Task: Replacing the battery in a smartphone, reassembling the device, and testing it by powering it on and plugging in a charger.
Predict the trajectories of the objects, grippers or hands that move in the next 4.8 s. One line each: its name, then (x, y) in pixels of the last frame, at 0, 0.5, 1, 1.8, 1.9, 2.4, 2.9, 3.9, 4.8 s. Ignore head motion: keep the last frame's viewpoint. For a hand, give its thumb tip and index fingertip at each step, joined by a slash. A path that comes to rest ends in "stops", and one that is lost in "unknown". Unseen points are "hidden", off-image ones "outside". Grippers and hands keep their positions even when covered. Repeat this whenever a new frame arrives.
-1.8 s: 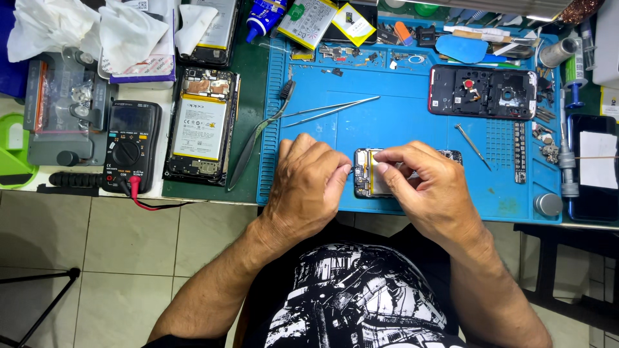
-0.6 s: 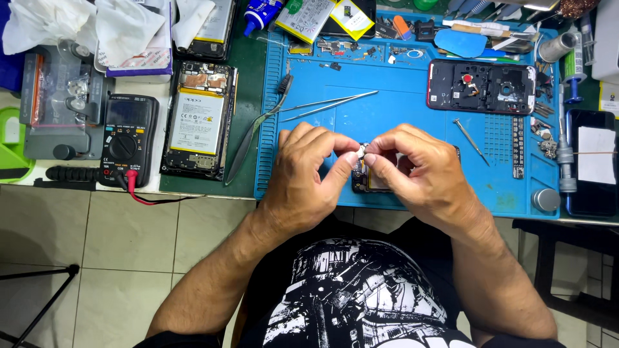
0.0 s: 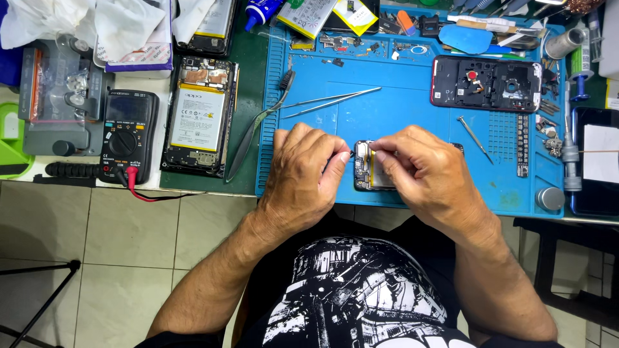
tiny black phone component: (350, 154) (350, 158) (358, 160) (358, 161) (359, 162) (362, 164) (355, 161) (358, 160) (366, 161)
left hand: (348, 154)/(346, 159) (346, 158)/(343, 160) (352, 156)/(351, 163) (355, 155)/(352, 169) (356, 155)/(352, 171) (361, 160)/(366, 153) (346, 153)/(358, 146) (353, 159)/(356, 149) (362, 159)/(368, 153)
right hand: (376, 153)/(373, 154) (366, 160)/(360, 156) (366, 160)/(360, 164) (364, 163)/(362, 168) (363, 163)/(361, 168) (366, 163)/(364, 168) (358, 165)/(358, 167) (362, 162)/(361, 163) (371, 159)/(372, 165)

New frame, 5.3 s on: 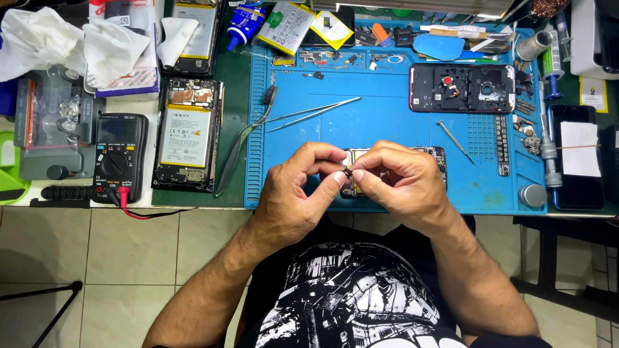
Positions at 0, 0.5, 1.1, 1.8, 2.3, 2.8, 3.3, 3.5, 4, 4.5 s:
left hand: (341, 172)/(345, 155) (344, 175)/(345, 189) (334, 176)/(350, 178) (345, 181)/(351, 175) (342, 175)/(344, 172) (334, 169)/(337, 172) (334, 168)/(334, 168) stops
right hand: (354, 170)/(352, 175) (354, 187)/(355, 188) (355, 190)/(353, 190) (368, 191)/(353, 190) (360, 183)/(350, 177) (354, 169)/(353, 167) stops

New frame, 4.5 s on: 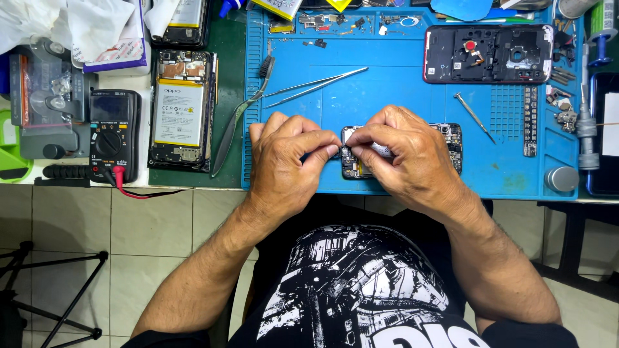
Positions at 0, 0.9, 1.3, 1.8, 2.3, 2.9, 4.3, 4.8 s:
left hand: (336, 147)/(338, 146) (338, 146)/(339, 146) (338, 147)/(338, 149) (342, 148)/(341, 150) (341, 149)/(337, 153) (340, 153)/(335, 157) (343, 155)/(338, 163) (344, 155)/(336, 163)

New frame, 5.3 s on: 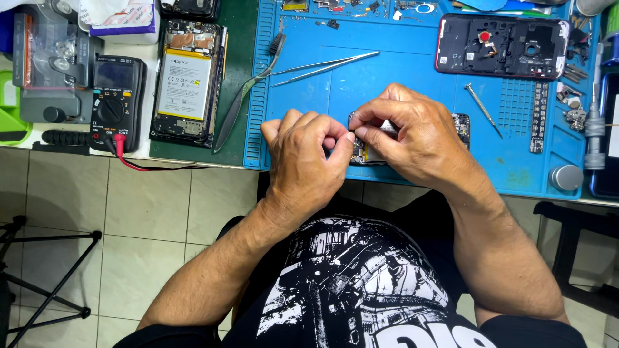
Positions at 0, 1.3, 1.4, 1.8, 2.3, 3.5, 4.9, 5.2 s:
left hand: (351, 138)/(341, 147) (346, 137)/(342, 141) (346, 137)/(342, 140) (347, 136)/(341, 145) (346, 136)/(345, 142) (349, 133)/(350, 132) (357, 127)/(342, 136) (351, 133)/(347, 128)

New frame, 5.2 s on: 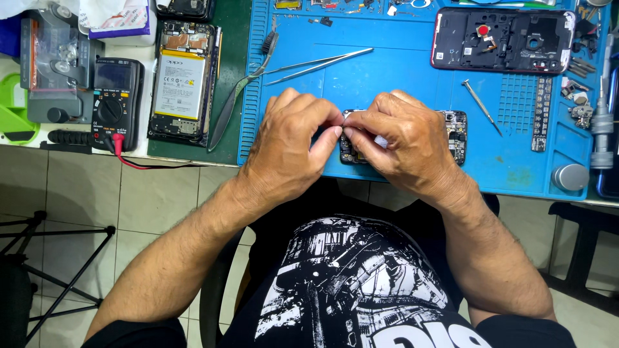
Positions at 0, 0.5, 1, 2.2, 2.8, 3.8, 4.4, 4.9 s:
left hand: (341, 130)/(336, 125) (335, 132)/(331, 133) (335, 136)/(333, 137) (336, 137)/(332, 142) (333, 138)/(341, 135) (337, 162)/(341, 137) (334, 165)/(340, 137) (329, 162)/(338, 139)

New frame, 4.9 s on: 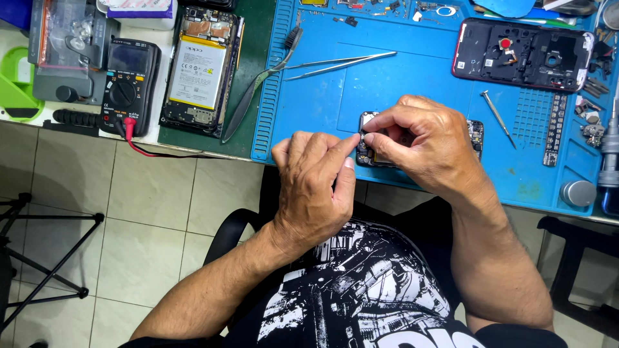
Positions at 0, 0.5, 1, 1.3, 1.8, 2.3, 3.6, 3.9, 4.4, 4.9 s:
left hand: (348, 163)/(359, 141) (349, 161)/(361, 141) (357, 160)/(360, 139) (359, 159)/(360, 138) (346, 159)/(363, 138) (347, 161)/(368, 149) (343, 139)/(368, 134) (343, 138)/(366, 137) (354, 155)/(370, 137) (379, 161)/(369, 149)
right hand: (369, 136)/(370, 130) (370, 136)/(372, 130) (369, 136)/(370, 131) (370, 137)/(371, 136) (385, 137)/(369, 131) (386, 141)/(370, 135) (405, 152)/(376, 146) (399, 145)/(370, 138) (401, 155)/(375, 149) (415, 165)/(441, 104)

